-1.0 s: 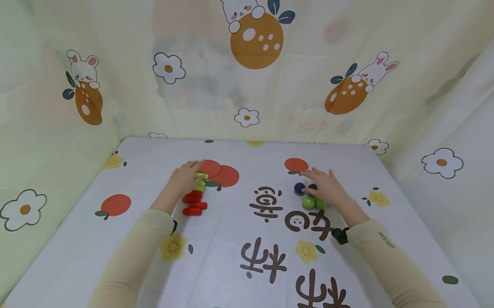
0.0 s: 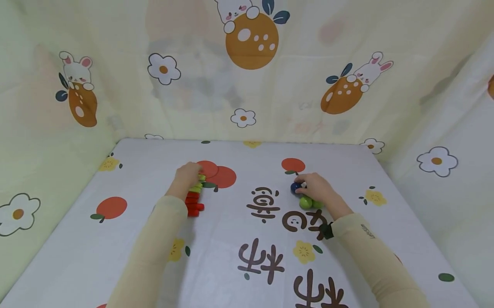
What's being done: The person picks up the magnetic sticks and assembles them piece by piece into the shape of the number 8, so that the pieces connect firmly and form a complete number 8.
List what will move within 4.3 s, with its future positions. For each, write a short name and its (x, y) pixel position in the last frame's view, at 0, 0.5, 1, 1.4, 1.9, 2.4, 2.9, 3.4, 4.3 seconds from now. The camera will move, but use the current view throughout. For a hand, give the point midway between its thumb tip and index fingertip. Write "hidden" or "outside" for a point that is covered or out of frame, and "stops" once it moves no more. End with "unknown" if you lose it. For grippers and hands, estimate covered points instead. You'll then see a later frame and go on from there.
lime green magnetic stick: (201, 177) (200, 178) (209, 178) (218, 178) (232, 182) (243, 185) (246, 184) stops
dark blue magnetic ball: (296, 188) (295, 187) (292, 186) (285, 185) (275, 184) (265, 183) (257, 184) (257, 183) (253, 181)
left hand: (210, 175) (209, 179) (214, 177) (224, 178) (237, 181) (249, 181) (251, 182) (252, 181) (259, 178)
right hand: (302, 186) (299, 186) (296, 184) (290, 183) (281, 182) (272, 181) (264, 180) (264, 180) (269, 178)

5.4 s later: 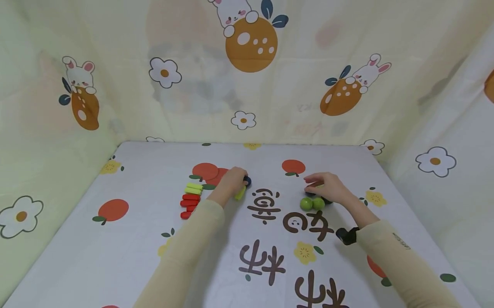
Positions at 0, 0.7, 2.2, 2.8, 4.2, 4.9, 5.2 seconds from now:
lime green magnetic stick: (240, 193) (245, 196) (249, 193) (249, 187) stops
dark blue magnetic ball: (246, 181) (240, 184) (236, 188) stops
dark blue magnetic ball: (327, 200) (327, 200) (328, 198) (322, 191) (281, 190) (268, 188) (262, 188)
left hand: (255, 180) (251, 181) (248, 186) stops
right hand: (311, 184) (330, 187) (333, 195) (328, 189) (288, 188) (276, 185) (271, 185)

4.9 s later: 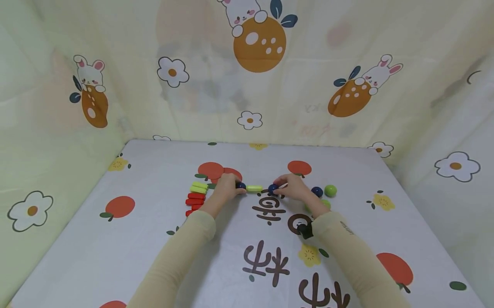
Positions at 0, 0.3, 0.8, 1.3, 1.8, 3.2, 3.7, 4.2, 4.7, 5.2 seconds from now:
lime green magnetic stick: (200, 185) (200, 185) (200, 185) (200, 185) (200, 185) (201, 185) (202, 184) (206, 182) (212, 182) (221, 189)
left hand: (252, 186) (252, 186) (252, 186) (252, 186) (253, 186) (210, 181) (210, 183) (215, 180) (220, 181) (230, 189)

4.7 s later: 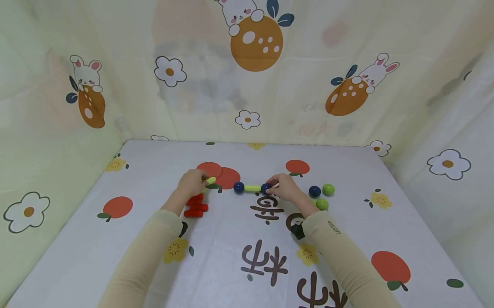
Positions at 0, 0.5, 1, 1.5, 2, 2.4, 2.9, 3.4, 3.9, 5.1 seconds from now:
lime green magnetic stick: (210, 181) (218, 188) (226, 198) (232, 200) (237, 200) stops
left hand: (218, 181) (228, 189) (235, 196) (241, 198) (245, 196) (245, 192) (245, 190) (245, 186) (248, 181) (249, 182)
right hand: (274, 186) (274, 186) (274, 187) (274, 186) (274, 186) (274, 186) (274, 184) (275, 183) (274, 183) (288, 179)

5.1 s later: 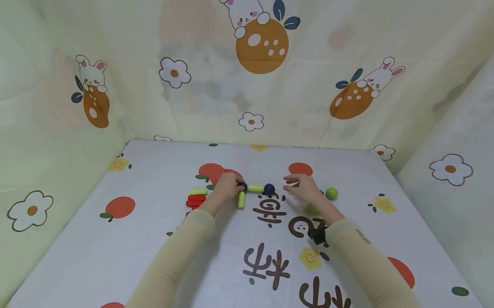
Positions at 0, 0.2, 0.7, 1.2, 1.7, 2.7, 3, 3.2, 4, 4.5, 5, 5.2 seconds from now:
green magnetic ball: (331, 193) (331, 193) (331, 193) (331, 193) (331, 193) (332, 191) (331, 186) (327, 185) (301, 191) (282, 202) (268, 208) (264, 210)
right hand: (291, 182) (300, 181) (324, 181) (337, 182) (339, 186) (337, 187) (336, 183) (332, 182) (307, 188) (288, 200) (274, 207) (270, 208)

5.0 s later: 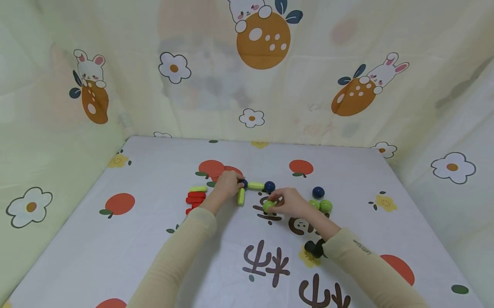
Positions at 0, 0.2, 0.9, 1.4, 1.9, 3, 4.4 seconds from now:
green magnetic ball: (269, 206) (264, 208) (250, 210) (243, 209) stops
right hand: (275, 204) (270, 205) (257, 207) (251, 207) (250, 206) (278, 181) (278, 182)

